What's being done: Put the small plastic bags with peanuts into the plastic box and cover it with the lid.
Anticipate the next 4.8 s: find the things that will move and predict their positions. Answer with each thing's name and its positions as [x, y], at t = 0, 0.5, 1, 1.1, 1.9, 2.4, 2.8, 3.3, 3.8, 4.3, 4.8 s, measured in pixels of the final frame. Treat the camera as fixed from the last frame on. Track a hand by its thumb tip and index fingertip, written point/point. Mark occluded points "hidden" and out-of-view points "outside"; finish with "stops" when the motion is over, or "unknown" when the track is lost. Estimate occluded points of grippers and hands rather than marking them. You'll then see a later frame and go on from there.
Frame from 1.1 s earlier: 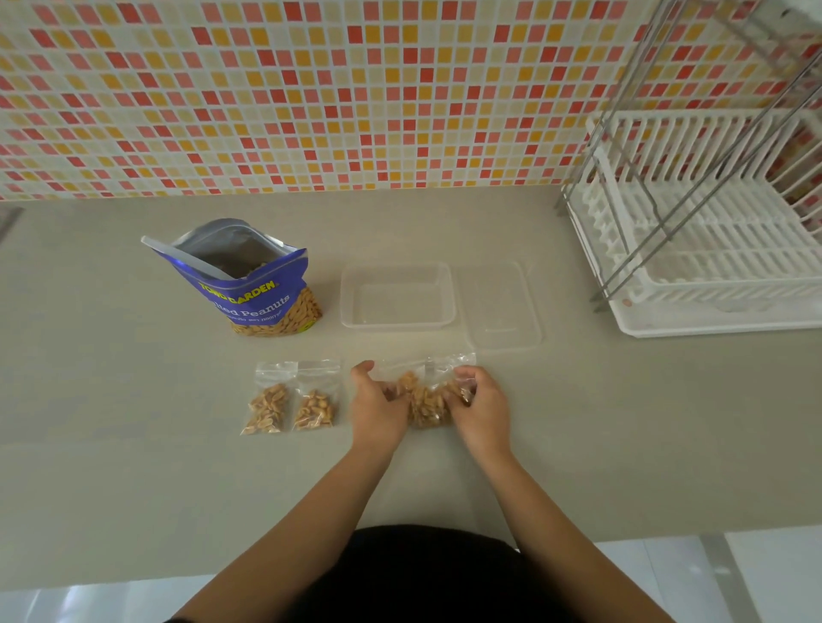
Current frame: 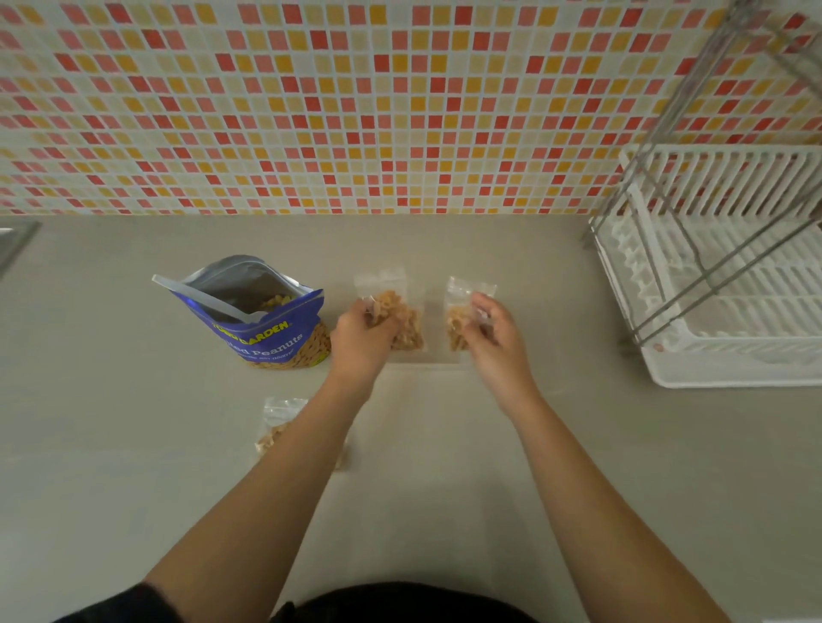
small clear bags of peanuts: [392, 312] [404, 327] [406, 340] [402, 343] [391, 342] [391, 342] hidden hidden hidden hidden hidden
small clear bag of peanuts: [465, 315] [440, 330] [439, 340] [436, 340] [440, 343] [440, 343] hidden hidden hidden hidden hidden
small clear bag of peanuts: [274, 428] [274, 428] [274, 428] [274, 428] [303, 438] [388, 416] [398, 335] [396, 344] stops
small clear bag of peanuts: [339, 456] [339, 456] [339, 456] [339, 456] [335, 449] [430, 415] [436, 334] [436, 345] stops
clear plastic lid: [529, 342] [529, 342] [529, 342] [529, 342] [529, 342] [529, 342] [529, 342] [517, 344] [514, 328] [433, 321] [414, 339]
left hand: [410, 313]/[398, 323] [398, 329]/[394, 331] [376, 326]/[378, 314] [372, 323]/[375, 316] [314, 457]/[301, 436] [378, 408]/[383, 385] [392, 333]/[392, 317] [372, 353]/[364, 334] [346, 363]/[358, 336] [362, 340]/[362, 314] [356, 351]/[353, 338]
right hand: [462, 324]/[466, 297] [445, 343]/[443, 313] [447, 341]/[450, 330] [442, 335]/[444, 322] [348, 457]/[346, 432] [446, 414]/[438, 378] [445, 343]/[442, 319] [505, 344]/[522, 318] [524, 351]/[558, 319] [492, 311]/[497, 300] [466, 326]/[472, 314]

